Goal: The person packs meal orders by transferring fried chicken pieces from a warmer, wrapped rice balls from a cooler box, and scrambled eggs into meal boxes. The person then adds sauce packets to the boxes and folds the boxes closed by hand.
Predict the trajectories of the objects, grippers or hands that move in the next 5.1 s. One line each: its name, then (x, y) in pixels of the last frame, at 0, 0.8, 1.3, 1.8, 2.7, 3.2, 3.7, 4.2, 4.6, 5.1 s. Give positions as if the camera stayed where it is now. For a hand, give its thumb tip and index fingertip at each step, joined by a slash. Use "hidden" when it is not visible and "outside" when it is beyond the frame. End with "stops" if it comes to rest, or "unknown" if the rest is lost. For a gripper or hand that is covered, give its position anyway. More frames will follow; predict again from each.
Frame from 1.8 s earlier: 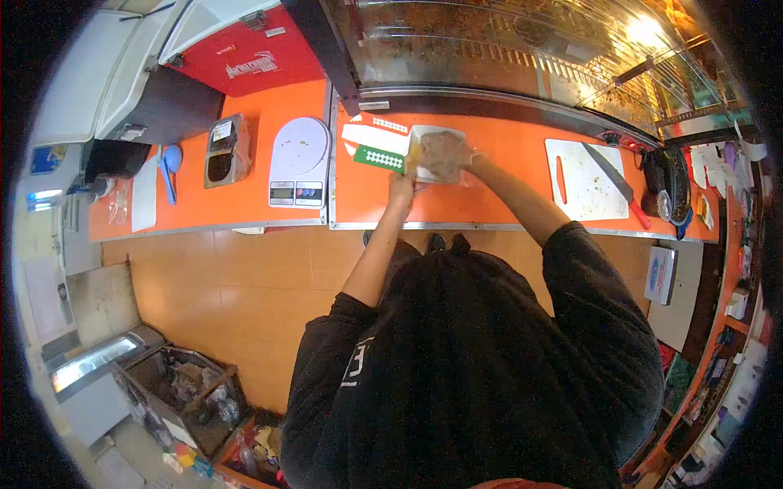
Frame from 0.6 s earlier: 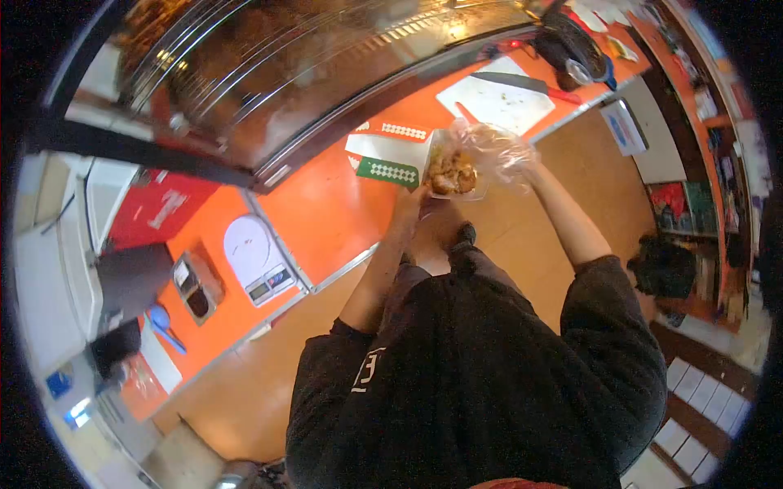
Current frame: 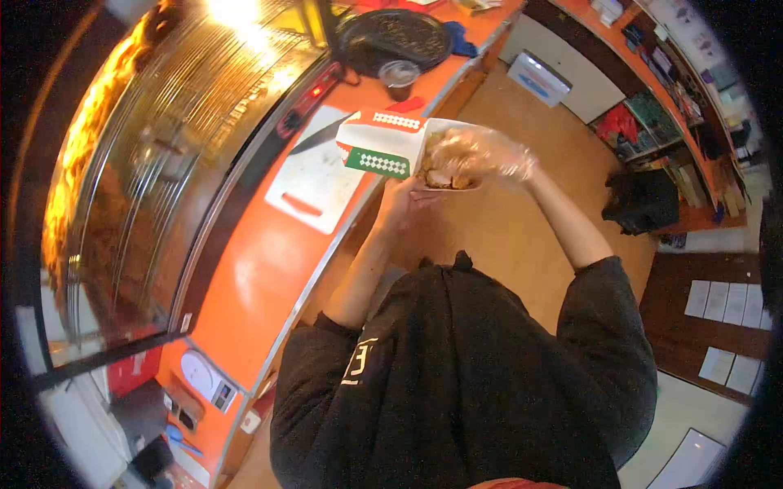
green and orange carton of chicken bites: (416, 150) (503, 42) (485, 18) (462, 18) (461, 14) (456, 17) stops
left hand: (423, 176)/(433, 168) (502, 52)/(504, 51) (486, 26)/(489, 28) (472, 26)/(468, 26) (471, 23)/(461, 22) (466, 26)/(456, 27) (465, 29)/(454, 29) (480, 26)/(468, 27) (558, 33)/(550, 28) (629, 271)/(628, 273)
right hand: (446, 166)/(442, 157) (523, 54)/(513, 43) (507, 13)/(500, 6) (486, 9)/(482, 10) (481, 5)/(476, 5) (478, 13)/(475, 14) (469, 9)/(468, 10) outside/(467, 1) (501, 11)/(496, 14) (633, 254)/(629, 266)

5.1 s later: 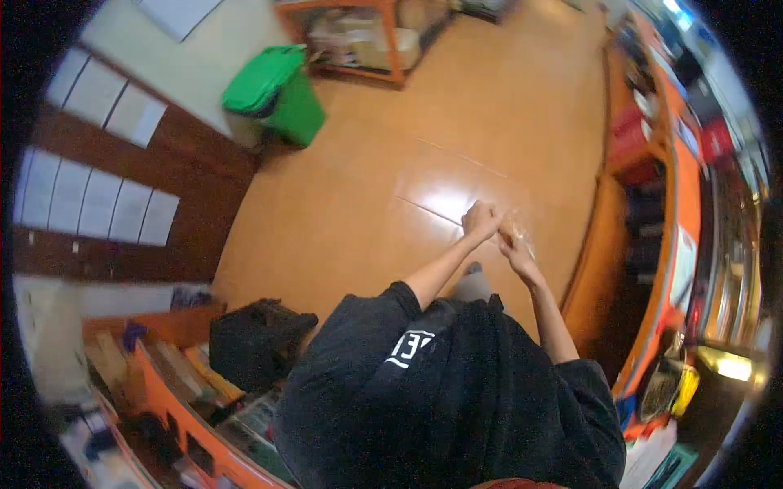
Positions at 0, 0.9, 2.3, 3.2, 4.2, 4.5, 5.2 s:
green trash bin lid: (262, 79) (246, 69) (280, 17) hidden hidden hidden hidden
left hand: (496, 219)/(491, 217) (240, 100)/(249, 104) (370, 12)/(371, 14) (646, 66)/(646, 68) unknown
right hand: (499, 242)/(497, 226) (316, 60)/(321, 57) (475, 102)/(477, 107) unknown

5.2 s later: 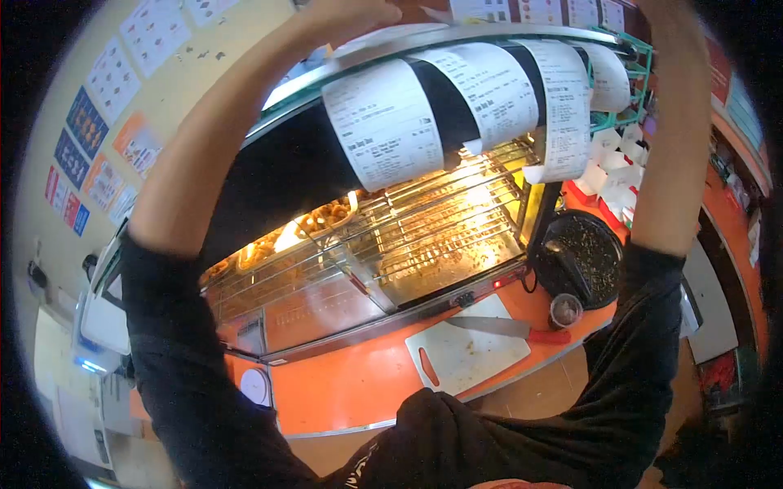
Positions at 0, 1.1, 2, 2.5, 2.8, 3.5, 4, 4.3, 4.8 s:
left hand: (383, 9)/outside (490, 321)/(484, 321) (478, 323)/(476, 317) (483, 327)/(476, 323) (471, 336)/(466, 337) (461, 327)/(459, 330) (455, 303)/(443, 289) (486, 344)/(479, 342) (479, 334)/(477, 331)

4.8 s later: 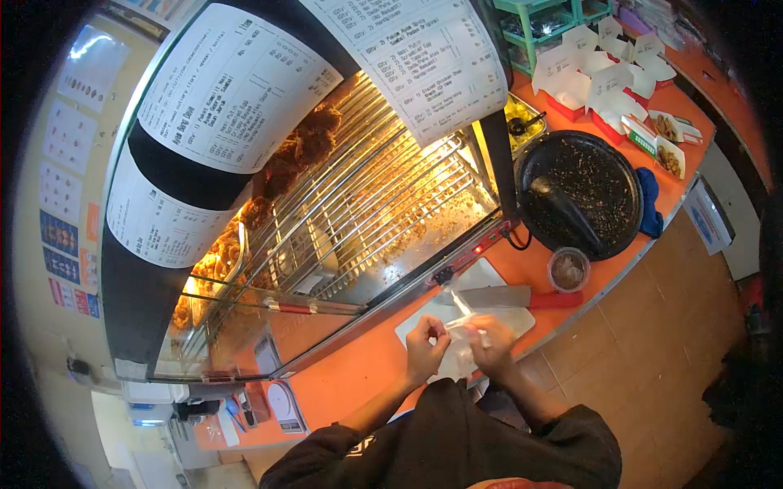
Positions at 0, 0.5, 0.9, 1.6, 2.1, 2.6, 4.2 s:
left hand: (447, 333)/(443, 330) (453, 341)/(453, 339) (464, 344)/(464, 341) (458, 372)/(457, 371) (316, 396)/(307, 388) (260, 413)/(264, 412) (301, 440)/(298, 438)
right hand: (465, 330)/(472, 326) (457, 312)/(454, 301) (461, 305)/(444, 308) (419, 334)/(402, 315) (315, 356)/(305, 366) (286, 392)/(287, 381) (262, 392)/(251, 381)

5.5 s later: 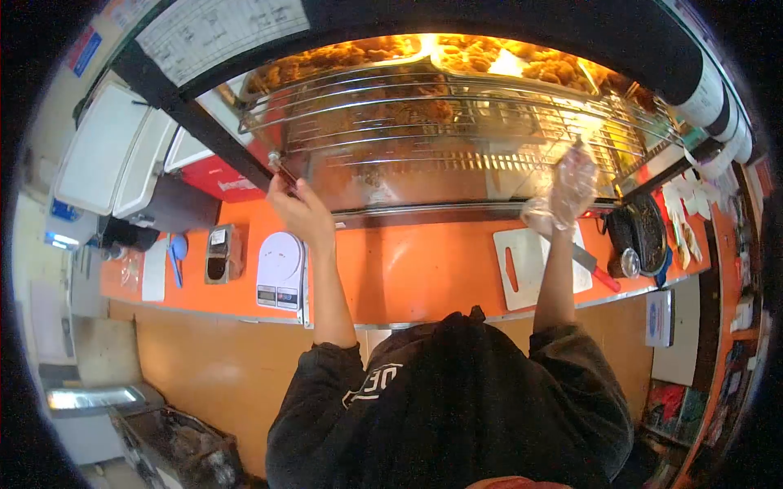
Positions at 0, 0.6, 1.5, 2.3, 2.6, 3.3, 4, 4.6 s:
sliding glass warmer door: (373, 141) (546, 125) (559, 136) stops
sliding glass warmer door: (520, 137) (582, 139) stops
fried chicken piece: hidden hidden (342, 111) (344, 108) (316, 188) (665, 319) (702, 224) (685, 202)
fried chicken piece: hidden hidden hidden hidden (277, 166) (700, 318) (724, 218) (723, 202)
left hand: (300, 181)/(280, 177) (457, 162)/(448, 158) (358, 302)/(352, 294) (358, 318)/(353, 312) (394, 316)/(391, 308) (619, 334)/(612, 337) (706, 259)/(706, 257) (703, 244)/(701, 242)
right hand: (569, 170)/(581, 155) (612, 175)/(631, 159) (331, 118)/(354, 98) (343, 113)/(336, 96) (338, 200)/(298, 191) (689, 323)/(690, 315) (716, 221)/(714, 217) (714, 204)/(716, 201)

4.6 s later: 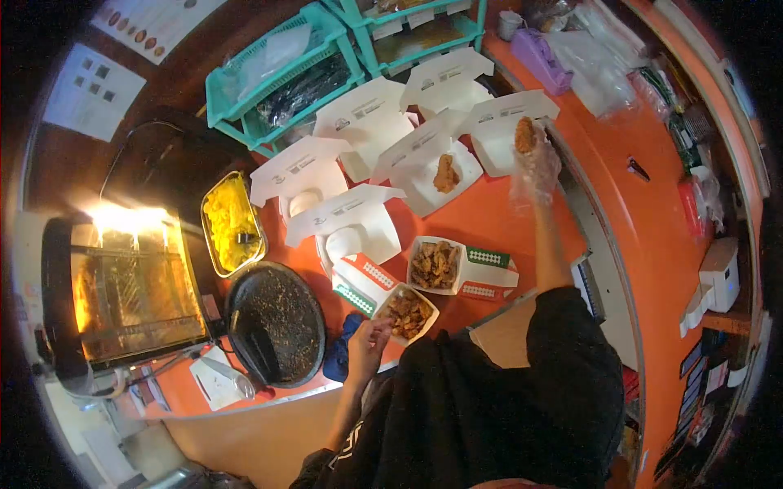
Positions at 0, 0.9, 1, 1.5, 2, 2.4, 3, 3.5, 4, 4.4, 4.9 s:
fried chicken piece: (525, 136) (466, 213) (466, 213) (466, 213) (466, 213) (466, 213) (466, 213) (466, 213) (466, 213) hidden hidden
fried chicken piece: hidden hidden hidden hidden hidden (114, 401) (213, 485) outside (333, 466) (460, 224) (368, 126)
fried chicken piece: hidden hidden hidden hidden hidden (119, 405) outside outside (329, 463) (443, 259) (397, 128)
left hand: (389, 330)/(388, 322) (269, 479)/(271, 477) (269, 483)/(273, 482) (227, 477)/(225, 475) (185, 449)/(183, 445) (132, 421)/(130, 418) (127, 385)/(123, 383) (132, 384)/(126, 381) (165, 359)/(157, 350) (179, 377)/(170, 372) (251, 447)/(248, 445)
right hand: (518, 144)/(530, 131) (206, 474)/(202, 460) (192, 470)/(189, 457) (119, 394)/(111, 385) (109, 368)/(108, 361) (122, 410)/(119, 403) outside/(219, 486) outside (341, 483)/(334, 456) (462, 260)/(450, 224) (387, 129)/(388, 131)

